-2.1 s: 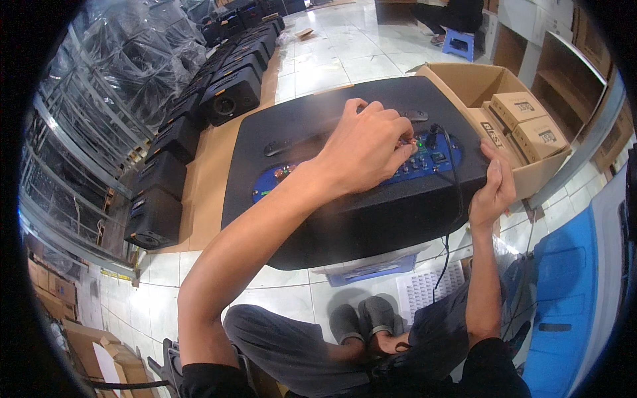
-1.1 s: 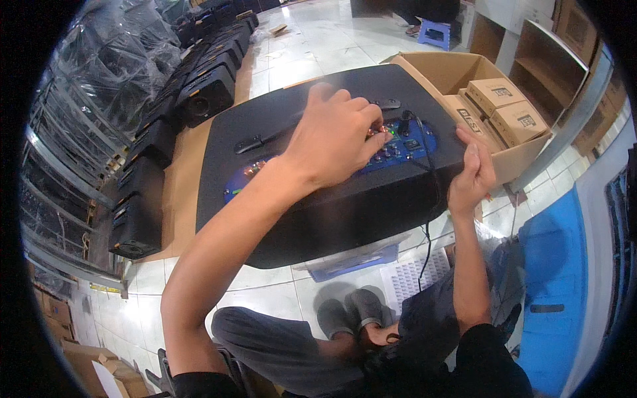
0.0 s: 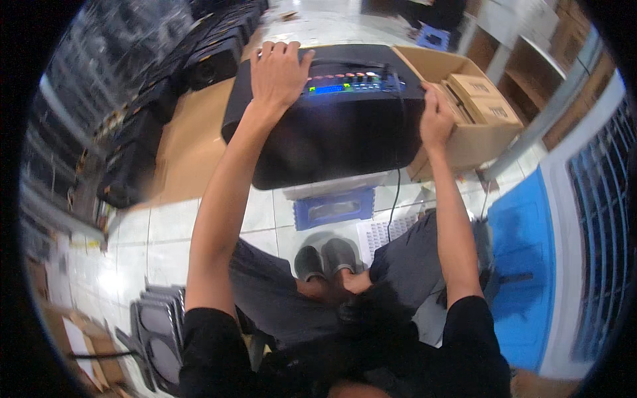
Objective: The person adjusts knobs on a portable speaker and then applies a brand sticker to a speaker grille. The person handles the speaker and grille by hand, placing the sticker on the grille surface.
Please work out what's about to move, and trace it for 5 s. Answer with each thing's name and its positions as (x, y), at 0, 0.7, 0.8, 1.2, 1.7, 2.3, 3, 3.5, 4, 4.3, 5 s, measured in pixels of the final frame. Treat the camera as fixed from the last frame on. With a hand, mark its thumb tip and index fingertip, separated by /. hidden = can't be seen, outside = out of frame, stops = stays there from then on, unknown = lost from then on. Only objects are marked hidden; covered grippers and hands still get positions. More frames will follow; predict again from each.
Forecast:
left hand: (312, 53)/(296, 48) (238, 107)/(242, 99) (238, 107)/(243, 99) (235, 112)/(240, 102) (226, 121)/(235, 108) (212, 120)/(224, 102) (263, 135)/(229, 105) (278, 148)/(240, 105) (280, 147)/(245, 106) (280, 146)/(251, 111) (282, 148)/(250, 111)
right hand: (432, 91)/(424, 84) (440, 93)/(432, 85) (441, 93)/(432, 85) (444, 97)/(435, 88) (449, 104)/(439, 93) (449, 98)/(440, 87) (435, 111)/(469, 87) (421, 113)/(439, 89) (429, 109)/(459, 89) (426, 110)/(430, 96) (424, 110)/(429, 95)

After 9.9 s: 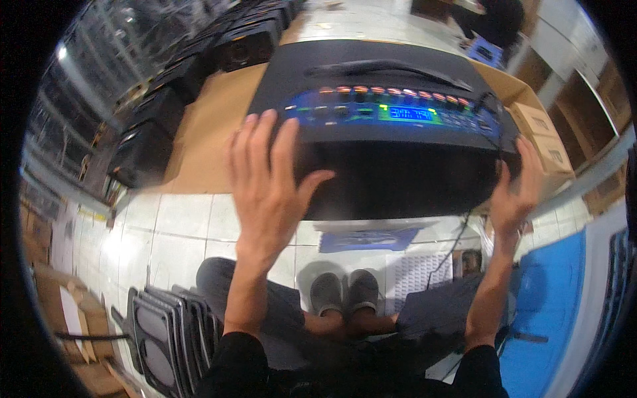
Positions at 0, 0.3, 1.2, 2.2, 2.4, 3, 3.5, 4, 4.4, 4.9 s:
grey mesh speaker grille: hidden hidden (157, 349) (106, 337) (129, 330) (222, 316) (231, 315) (233, 315) stops
BEST logo sticker: hidden hidden hidden (125, 326) (137, 280) (268, 303) (283, 309) (285, 311) (273, 311) (281, 307)
left hand: (321, 171)/(292, 117) (292, 366)/(284, 316) (177, 338)/(163, 339) (93, 353)/(89, 350) (94, 358)/(96, 348) (184, 345)/(192, 335) (190, 347)/(196, 336) (192, 350)/(197, 340) (189, 344)/(196, 335) (191, 343)/(198, 334)

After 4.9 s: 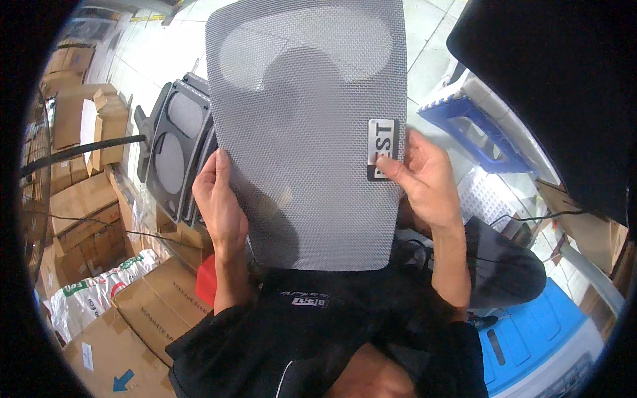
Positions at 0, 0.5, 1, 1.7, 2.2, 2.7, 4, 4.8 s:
BEST logo sticker: (383, 149) (382, 153) (381, 153) (390, 167) (391, 168) (390, 173) (376, 181) (374, 170)
left hand: (220, 153)/(235, 142) (223, 151)/(239, 142) (224, 154)/(238, 144) (220, 159)/(227, 143) (217, 170)/(217, 155) (215, 179)/(218, 161) (212, 171)/(227, 160) (217, 170)/(225, 156)
right hand: (376, 162)/(378, 135) (370, 184)/(378, 138) (369, 181)/(376, 144) (383, 148)/(384, 144) (384, 151)/(387, 145) (380, 155)/(387, 150) (372, 161)/(372, 150) (375, 148)/(372, 147)

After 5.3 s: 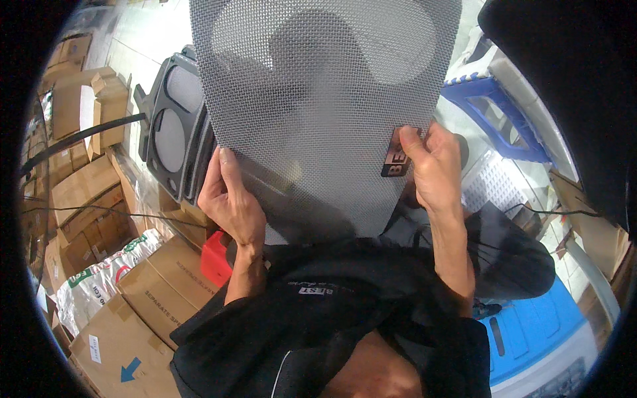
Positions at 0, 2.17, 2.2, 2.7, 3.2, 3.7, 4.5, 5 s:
grey mesh speaker grille: (323, 111) (321, 133) (321, 134) (322, 131) (320, 130) (320, 128) (330, 122) (334, 112)
BEST logo sticker: (400, 151) (393, 142) (393, 142) (395, 139) (392, 139) (390, 138) (395, 144) hidden
left hand: (222, 154)/(223, 138) (260, 147)/(242, 130) (259, 150)/(240, 132) (262, 145)/(244, 126) (260, 144)/(243, 126) (259, 144)/(243, 124) (244, 134)/(231, 121) (396, 149)/(412, 123)
right hand: (402, 126)/(398, 118) (397, 117)/(386, 118) (398, 120)/(386, 120) (389, 125)/(385, 127) (387, 126)/(383, 128) (385, 126)/(381, 127) (394, 154)/(392, 127) (384, 181)/(401, 128)

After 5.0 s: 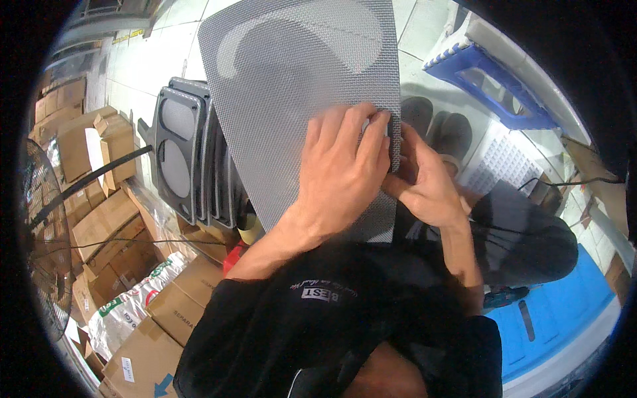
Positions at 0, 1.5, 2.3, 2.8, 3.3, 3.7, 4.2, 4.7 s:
left hand: (378, 144)/(387, 113) (362, 148)/(373, 128) (374, 147)/(376, 132) (367, 144)/(380, 129) (363, 155)/(369, 128) (378, 149)/(321, 76) (328, 132)/(271, 84) (250, 124)/(255, 123)
right hand: (374, 179)/(384, 119) (368, 189)/(382, 132) (397, 155)/(396, 140) (421, 112)/(420, 95) (396, 101)/(385, 112) (393, 104)/(387, 115) (376, 132)/(375, 116) (388, 120)/(381, 111)

